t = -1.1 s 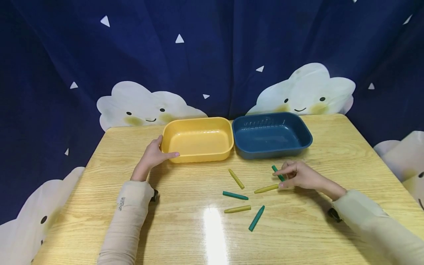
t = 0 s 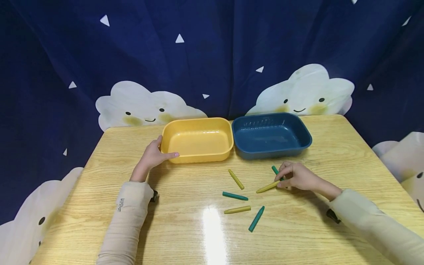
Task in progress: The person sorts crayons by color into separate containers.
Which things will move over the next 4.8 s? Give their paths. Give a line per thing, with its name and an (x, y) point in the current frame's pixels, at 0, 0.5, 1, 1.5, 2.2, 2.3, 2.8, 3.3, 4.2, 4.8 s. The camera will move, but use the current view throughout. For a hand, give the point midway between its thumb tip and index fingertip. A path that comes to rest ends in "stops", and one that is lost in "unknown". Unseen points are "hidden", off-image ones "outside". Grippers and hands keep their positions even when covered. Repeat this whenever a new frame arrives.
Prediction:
yellow crayon: (268, 187) (271, 184) (270, 179) (269, 164) (261, 152) (259, 150) (249, 141) (241, 132) (229, 117) (219, 109)
right hand: (277, 184) (279, 175) (278, 168) (277, 156) (271, 143) (270, 142) (259, 133) (251, 124) (238, 110) (228, 103)

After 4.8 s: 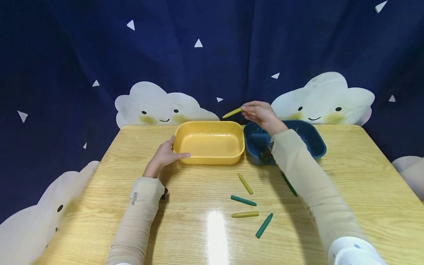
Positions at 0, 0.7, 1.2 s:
yellow crayon: (233, 113) (216, 111) (207, 113)
right hand: (242, 107) (225, 105) (216, 106)

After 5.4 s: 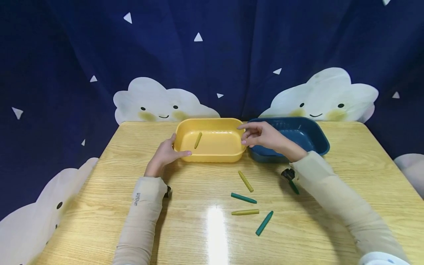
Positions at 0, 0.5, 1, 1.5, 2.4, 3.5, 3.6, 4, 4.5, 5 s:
yellow crayon: (246, 181) (246, 181) (246, 181) (246, 181) (245, 181) (245, 177) (245, 175) (246, 166) (246, 154) (245, 140)
right hand: (242, 136) (248, 152) (248, 168) (248, 178) (245, 181) (245, 176) (245, 175) (246, 166) (247, 154) (246, 140)

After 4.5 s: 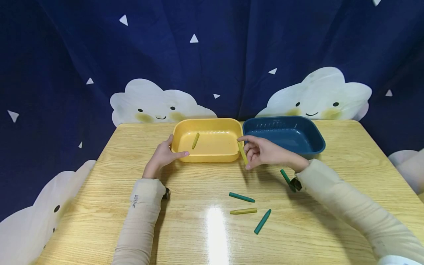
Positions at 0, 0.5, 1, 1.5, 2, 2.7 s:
yellow crayon: (243, 153) (242, 140) (234, 128) (227, 119) (221, 112) (211, 109)
right hand: (244, 153) (243, 140) (235, 128) (229, 119) (222, 113) (212, 110)

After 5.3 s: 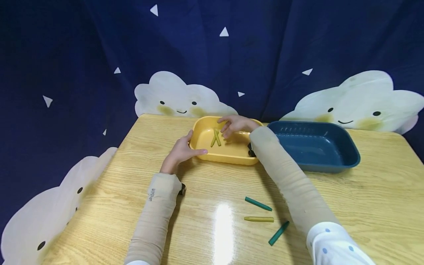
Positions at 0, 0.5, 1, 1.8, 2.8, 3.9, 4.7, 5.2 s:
green crayon: (258, 204) (258, 204) (258, 204) (258, 204) (258, 204) (258, 204) (260, 204) (260, 212)
right hand: (223, 130) (221, 119) (225, 116) (240, 131) (269, 166) (278, 211) (275, 217) (275, 219)

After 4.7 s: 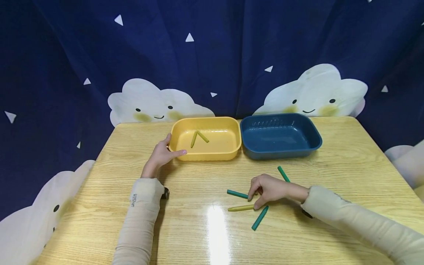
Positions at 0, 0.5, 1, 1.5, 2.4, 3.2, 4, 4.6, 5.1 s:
yellow crayon: (242, 208) (242, 207) (243, 202) (243, 189) (234, 154) (228, 136) (226, 125) (222, 118) (217, 122)
green crayon: (239, 194) (239, 202) stops
right hand: (253, 204) (252, 205) (252, 194) (253, 181) (246, 147) (239, 127) (235, 117) (231, 109) (223, 111)

